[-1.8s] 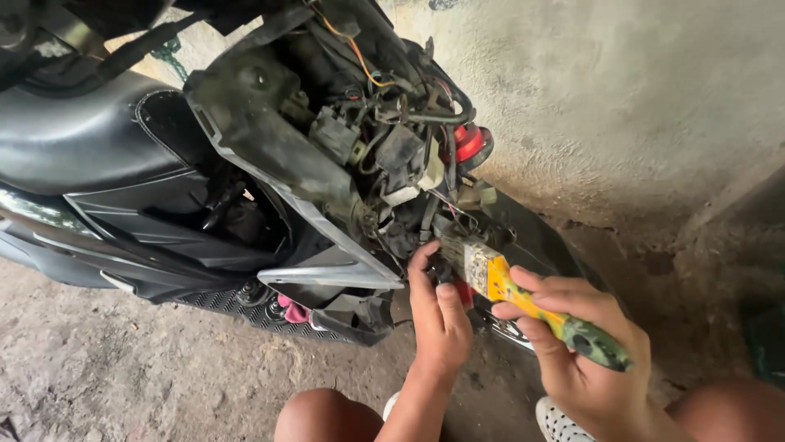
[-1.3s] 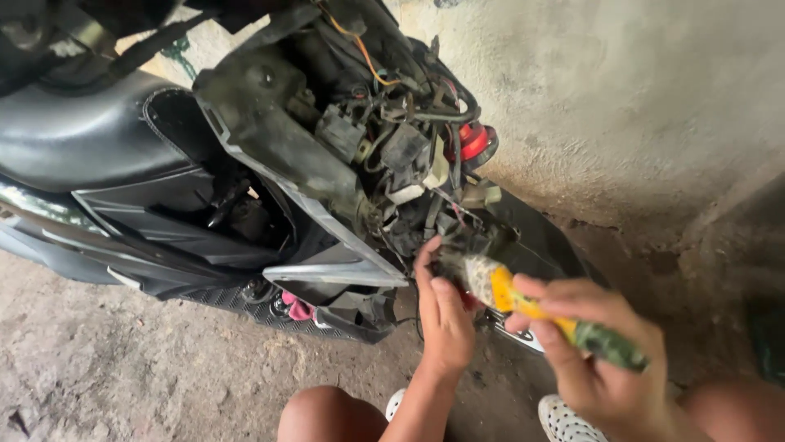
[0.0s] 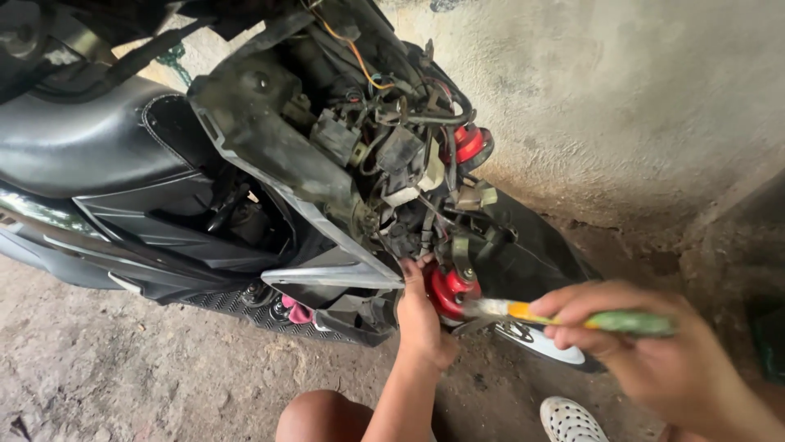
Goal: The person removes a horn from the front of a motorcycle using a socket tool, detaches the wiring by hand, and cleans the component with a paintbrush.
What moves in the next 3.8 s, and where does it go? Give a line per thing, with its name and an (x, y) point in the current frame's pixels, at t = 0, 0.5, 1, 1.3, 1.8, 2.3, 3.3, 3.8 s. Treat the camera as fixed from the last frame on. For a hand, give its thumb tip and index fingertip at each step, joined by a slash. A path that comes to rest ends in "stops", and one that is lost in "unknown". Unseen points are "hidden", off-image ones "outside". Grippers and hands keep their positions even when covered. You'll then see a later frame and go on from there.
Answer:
yellow and green paintbrush: (558, 316) (551, 317) (527, 322) (531, 317) (542, 316) (570, 287) (587, 259) (570, 281)
left hand: (401, 261)/(436, 253) (396, 256)/(436, 251) (395, 256)/(437, 252) (401, 258)/(438, 253) (392, 256)/(437, 249) (393, 258)/(443, 252) (407, 256)/(456, 251) (421, 270)/(443, 250)
right hand: (563, 338)/(553, 323) (555, 333)/(547, 321) (539, 334)/(534, 322) (553, 332)/(542, 323) (544, 333)/(540, 321) (578, 300)/(575, 286) (609, 262)/(600, 251) (575, 282)/(568, 276)

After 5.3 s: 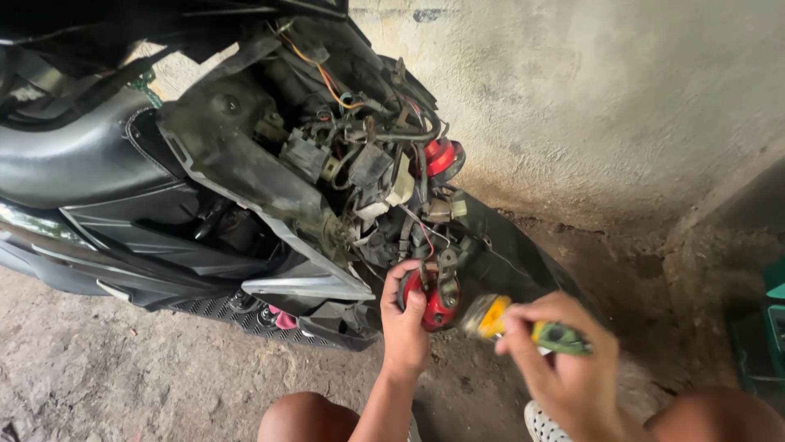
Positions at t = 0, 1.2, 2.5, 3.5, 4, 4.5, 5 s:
yellow and green paintbrush: (520, 327) (522, 336) (519, 353) (509, 367) (536, 361) (534, 340) (533, 338)
left hand: (416, 293)/(417, 267) (380, 290)/(413, 265) (378, 282)/(420, 264) (398, 280)/(419, 271) (405, 280)/(418, 272) (415, 287)/(421, 274) (405, 276)/(426, 261)
right hand: (511, 324)/(514, 322) (515, 328)/(519, 330) (517, 368)/(517, 357) (519, 387)/(523, 377) (528, 365)/(530, 357) (526, 339)/(530, 323) (534, 345)/(549, 323)

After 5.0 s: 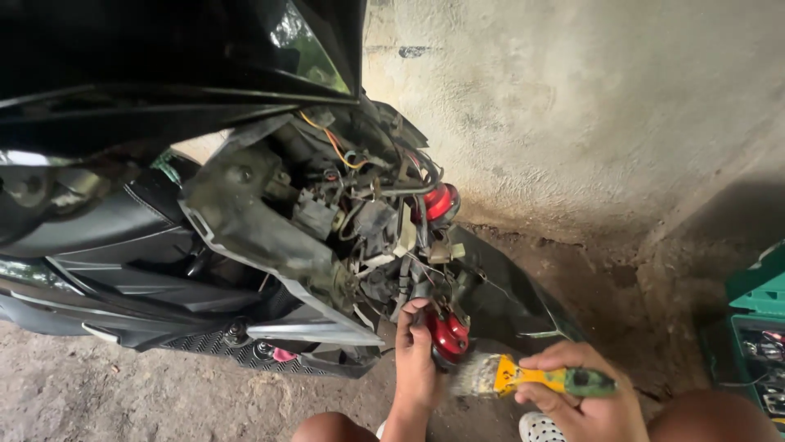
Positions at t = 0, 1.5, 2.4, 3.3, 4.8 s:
yellow and green paintbrush: (531, 378) (550, 383) (561, 371) (560, 344) (499, 378)
red round motorcycle horn: (446, 336) (448, 350) (443, 351) (434, 345) (418, 338)
left hand: (413, 323)/(429, 304) (416, 331)/(429, 314) (405, 333)/(426, 314) (422, 343)/(419, 305) (403, 339)/(418, 296)
right hand: (533, 386)/(544, 364) (544, 387)/(549, 375) (559, 365)/(573, 365) (576, 344)/(583, 336) (490, 383)/(497, 367)

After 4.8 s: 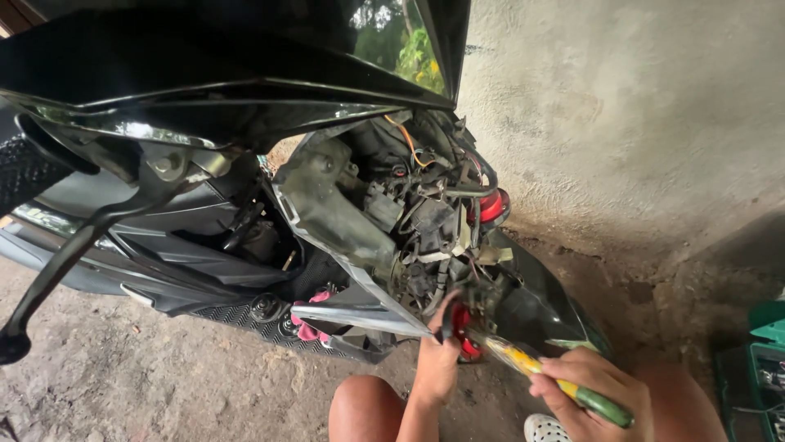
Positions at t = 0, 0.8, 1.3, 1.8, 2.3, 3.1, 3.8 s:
yellow and green paintbrush: (547, 376) (542, 381) (577, 345) (598, 340) (562, 326) (572, 337) (567, 365)
left hand: (453, 332)/(459, 293) (418, 318)/(465, 297) (411, 318)/(472, 314) (412, 318)/(470, 304) (409, 317)/(467, 311) (416, 317)/(460, 302) (424, 320)/(455, 296)
right hand: (537, 379)/(546, 366) (545, 393)/(549, 377) (574, 352)/(569, 342) (593, 339)/(588, 334) (575, 321)/(566, 319) (575, 346)/(570, 340) (581, 357)/(573, 358)

